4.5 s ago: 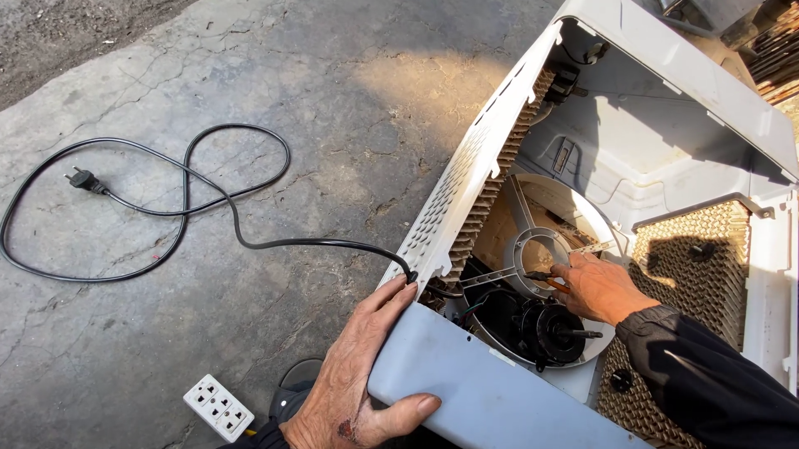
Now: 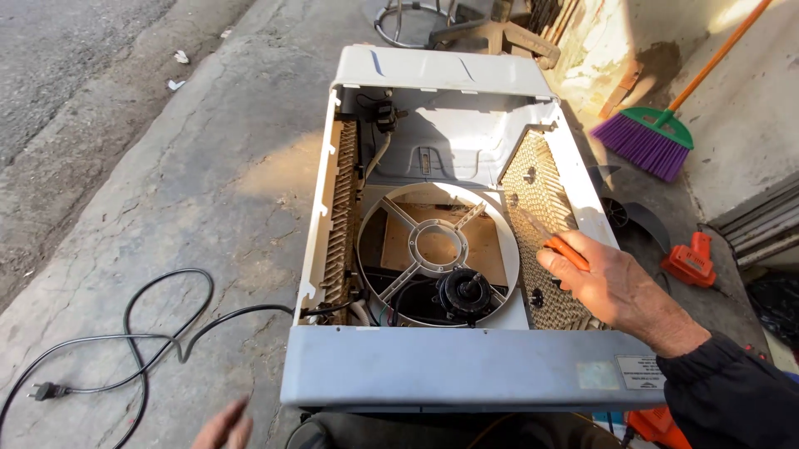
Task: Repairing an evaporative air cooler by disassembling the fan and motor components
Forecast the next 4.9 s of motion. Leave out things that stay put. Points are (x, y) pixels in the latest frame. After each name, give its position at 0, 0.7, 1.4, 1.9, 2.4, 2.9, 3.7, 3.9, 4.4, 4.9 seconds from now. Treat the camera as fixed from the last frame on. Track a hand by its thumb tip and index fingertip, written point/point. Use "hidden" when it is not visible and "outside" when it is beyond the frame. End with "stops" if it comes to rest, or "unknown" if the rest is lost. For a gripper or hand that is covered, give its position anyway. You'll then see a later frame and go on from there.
orange-handled pliers: (552, 239) (494, 249) (443, 257) (445, 256) (443, 260) stops
left hand: (248, 421)/(248, 398) (337, 329)/(313, 278) (314, 321)/(300, 279) (313, 322)/(299, 283) stops
right hand: (540, 256)/(558, 276) (485, 261)/(505, 252) (439, 266)/(441, 247) (444, 267)/(447, 245) (439, 268)/(443, 249) (441, 271)/(441, 249) (442, 272)/(444, 251) (446, 270)/(446, 247) (445, 264)/(454, 251) (456, 258)/(460, 260)

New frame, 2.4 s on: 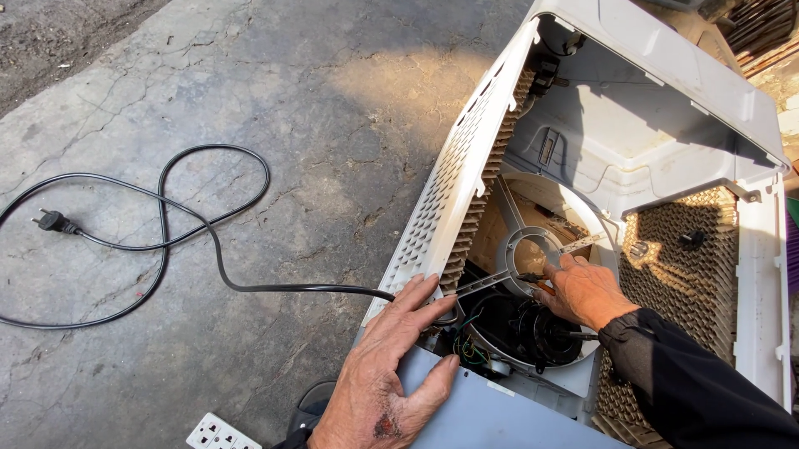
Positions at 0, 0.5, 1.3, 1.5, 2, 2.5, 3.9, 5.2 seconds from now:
right hand: (534, 292)/(543, 270) (533, 295)/(541, 268) (533, 297)/(543, 272) (535, 294)/(544, 267) (536, 287)/(549, 275) (551, 285)/(552, 288) (550, 284)/(551, 295) (542, 282)/(550, 275)

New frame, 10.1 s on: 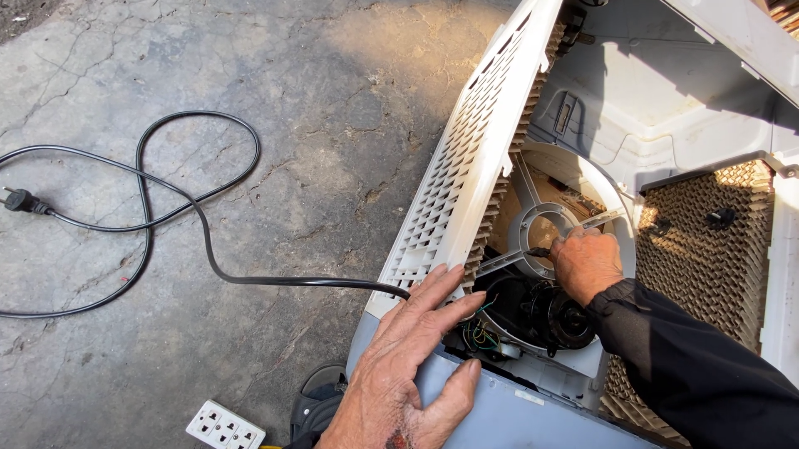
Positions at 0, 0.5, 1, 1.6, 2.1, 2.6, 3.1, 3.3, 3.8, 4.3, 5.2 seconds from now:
right hand: (569, 257)/(565, 253) (565, 261)/(567, 257) (570, 261)/(567, 255) (567, 257)/(561, 251) (553, 253)/(561, 253) (562, 255)/(562, 253) (564, 252)/(563, 253) (565, 255)/(560, 254) (569, 253)/(563, 258) (566, 258)/(556, 262) (562, 268)/(555, 263)

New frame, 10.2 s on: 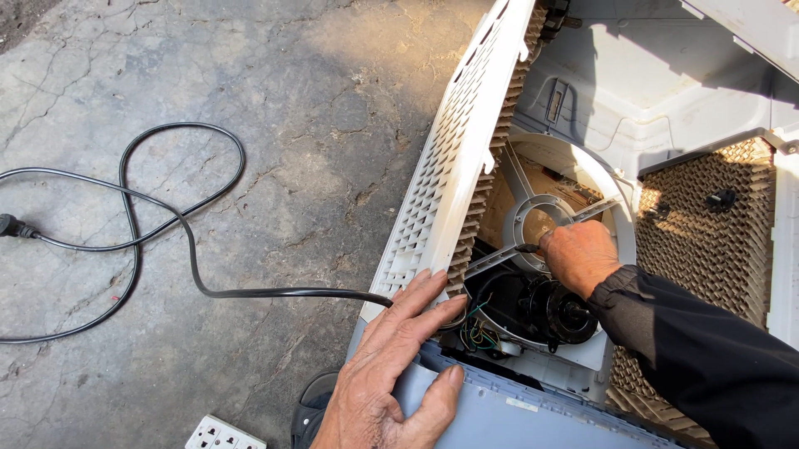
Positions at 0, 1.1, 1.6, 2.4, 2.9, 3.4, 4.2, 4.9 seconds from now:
orange-handled pliers: (536, 249) (538, 225) (528, 230) (531, 234) (556, 263) (557, 262) (556, 261) (548, 261)
right hand: (559, 249)/(555, 255) (530, 246)/(532, 244) (524, 242)/(531, 250) (526, 246)/(534, 252) (561, 272)/(571, 252) (563, 273)/(572, 254) (564, 272)/(571, 256) (549, 274)/(560, 258)

